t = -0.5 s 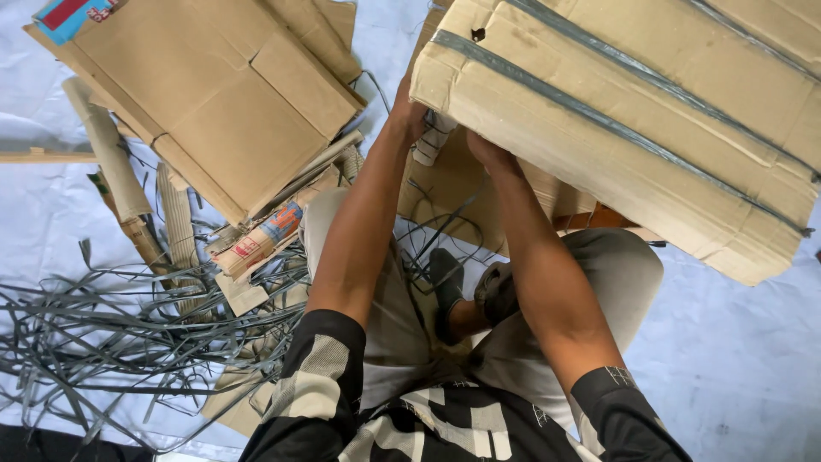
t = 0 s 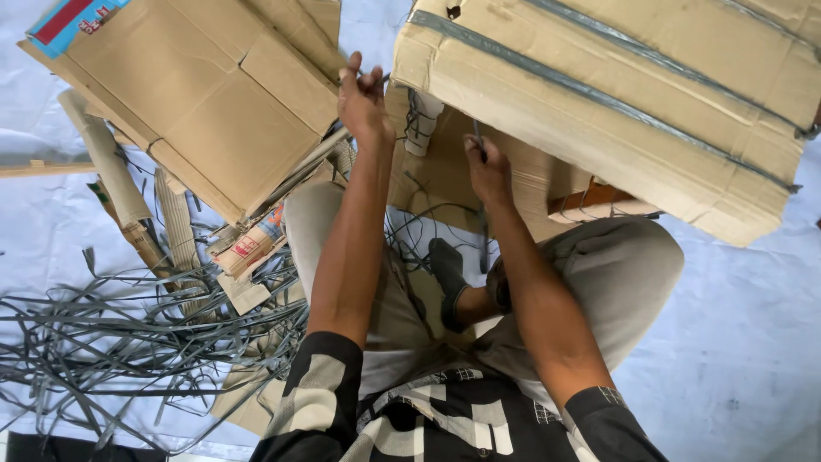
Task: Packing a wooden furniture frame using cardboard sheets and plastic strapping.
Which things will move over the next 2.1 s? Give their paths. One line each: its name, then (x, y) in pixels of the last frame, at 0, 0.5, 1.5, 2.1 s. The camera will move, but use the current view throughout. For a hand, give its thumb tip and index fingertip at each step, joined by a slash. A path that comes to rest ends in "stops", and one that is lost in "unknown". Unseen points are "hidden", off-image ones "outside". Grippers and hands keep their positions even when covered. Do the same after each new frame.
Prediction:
grey plastic strapping strand: (480, 144) (485, 155) (570, 225) (615, 236)
left hand: (342, 72)/(357, 57) (458, 148)/(474, 148) (591, 257)/(579, 257) (568, 197)/(561, 198)
right hand: (468, 145)/(465, 138) (484, 173)/(482, 168) (582, 256)/(585, 251) (632, 262)/(624, 266)

